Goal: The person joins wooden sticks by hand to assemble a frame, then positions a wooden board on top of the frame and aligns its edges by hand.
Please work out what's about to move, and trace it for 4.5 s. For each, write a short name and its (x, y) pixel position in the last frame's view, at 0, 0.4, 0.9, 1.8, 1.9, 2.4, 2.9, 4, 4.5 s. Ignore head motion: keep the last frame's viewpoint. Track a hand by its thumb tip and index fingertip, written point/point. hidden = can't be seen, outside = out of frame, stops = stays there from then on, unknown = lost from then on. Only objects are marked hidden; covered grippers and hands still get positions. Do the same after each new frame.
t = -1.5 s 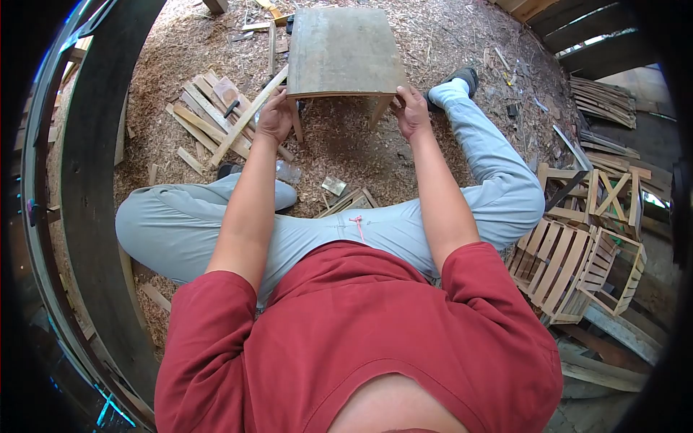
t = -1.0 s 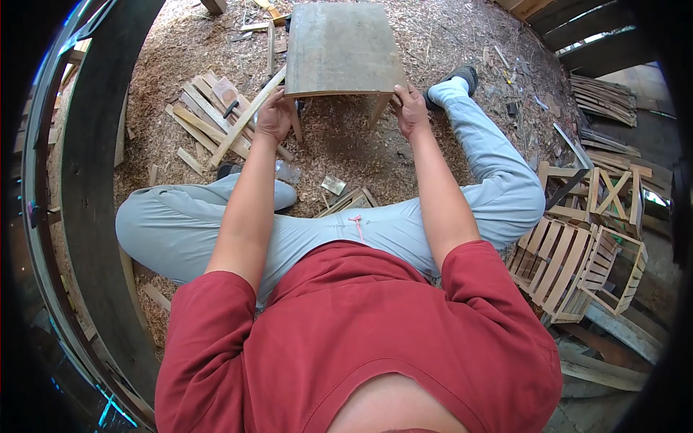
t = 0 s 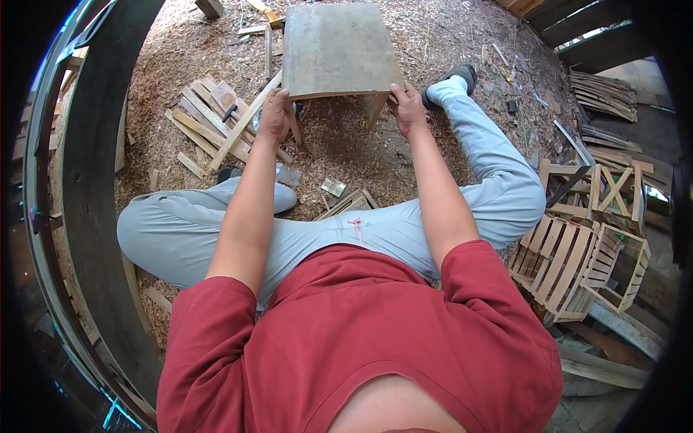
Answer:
gray plywood board: (338, 49) (338, 49) (337, 51) (339, 55) (340, 49) (339, 50) (340, 51) (311, 25) (251, 26)
U-shaped wooden stick frame: (337, 95) (337, 96) (336, 97) (337, 99) (337, 100) (338, 101) (338, 101) (322, 79) (279, 66)
left hand: (286, 88)/(286, 88) (287, 89)/(285, 89) (287, 89)/(286, 88) (288, 91)/(289, 78) (288, 92)/(288, 79) (287, 93)/(285, 81) (287, 95)/(297, 101) (263, 80)/(273, 82) (221, 89)/(230, 84)
right hand: (391, 84)/(389, 77) (391, 85)/(389, 77) (390, 85)/(389, 79) (392, 88)/(391, 83) (392, 89)/(391, 83) (392, 91)/(391, 83) (392, 90)/(391, 82) (384, 56)/(381, 49) (333, 65)/(342, 52)

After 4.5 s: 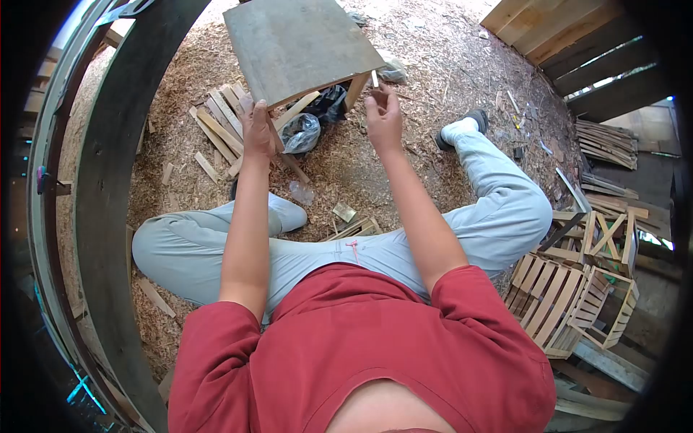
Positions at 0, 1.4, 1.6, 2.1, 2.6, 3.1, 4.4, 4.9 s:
gray plywood board: (300, 45) (282, 45) (281, 49) (279, 44) (287, 22) (406, 55) (397, 82) (406, 85)
U-shaped wooden stick frame: (319, 90) (300, 75) (298, 77) (299, 74) (314, 65) (393, 112) (384, 127) (391, 128)
small metal nail: hidden hidden hidden hidden (386, 49) (430, 99) (409, 124) (417, 127)
left hand: (262, 100)/(270, 97) (244, 89)/(254, 88) (243, 91)/(253, 90) (247, 91)/(253, 91) (259, 80)/(266, 77) (353, 99)/(361, 93) (358, 114)/(364, 114) (367, 115)/(372, 114)
right hand: (369, 98)/(377, 87) (337, 64)/(337, 61) (336, 64)/(336, 61) (342, 63)/(343, 62) (390, 45)/(391, 46) (431, 101)/(433, 98) (413, 127)/(414, 125) (419, 130)/(422, 129)

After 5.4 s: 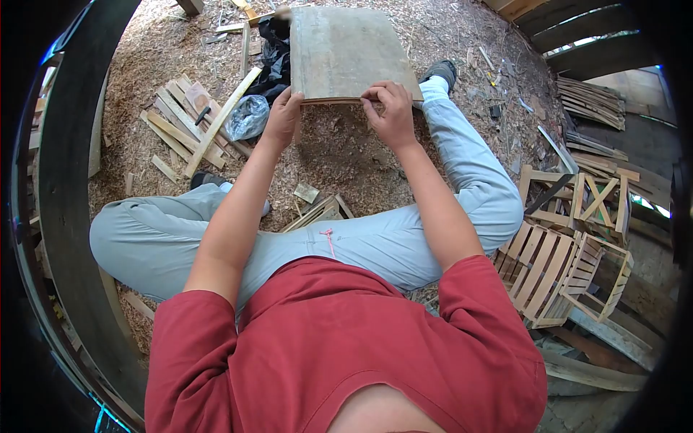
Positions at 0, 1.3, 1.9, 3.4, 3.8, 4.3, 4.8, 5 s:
gray plywood board: (349, 54) (330, 57) (325, 53) (323, 62) stops
U-shaped wooden stick frame: (337, 102) (322, 114) (326, 113) (355, 118) (357, 117) (358, 116) (363, 113) (364, 114)
small metal nail: (362, 99) (342, 106) (291, 104) (285, 110) (286, 109) (286, 106) stops
left hand: (301, 92)/(309, 85) (288, 107)/(293, 97) (286, 106)/(294, 94) (284, 109)/(296, 97) (285, 108)/(296, 97) stops
right hand: (366, 101)/(368, 98) (345, 107)/(349, 105) (294, 105)/(296, 101) (288, 110)/(290, 108) (290, 112)/(292, 109) (289, 110)/(292, 107) stops

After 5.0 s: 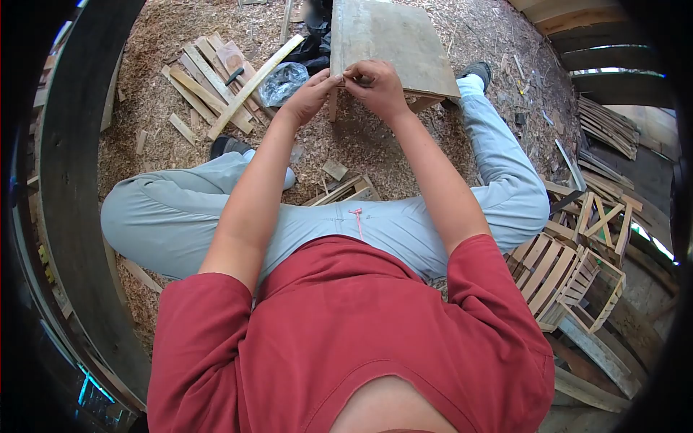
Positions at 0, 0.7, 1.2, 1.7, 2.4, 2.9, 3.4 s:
gray plywood board: (392, 45) (391, 25) (369, 8) (377, 8) (373, 12) (369, 5) outside
U-shaped wooden stick frame: (418, 102) (425, 92) (418, 81) (325, 114) (322, 50) (322, 118) (193, 109)
small metal nail: (344, 76) (346, 61) (344, 60) (352, 61) (354, 64) (345, 61) (160, 71)
left hand: (339, 75)/(347, 70) (338, 59)/(349, 57) (336, 58)/(349, 52) (343, 56)/(355, 50) (343, 60)/(355, 52) (334, 56)/(347, 47) (148, 75)/(176, 44)
right hand: (345, 81)/(350, 79) (348, 67)/(352, 63) (347, 63)/(354, 60) (353, 65)/(360, 61) (357, 68)/(359, 64) (351, 65)/(356, 61) (173, 74)/(175, 64)

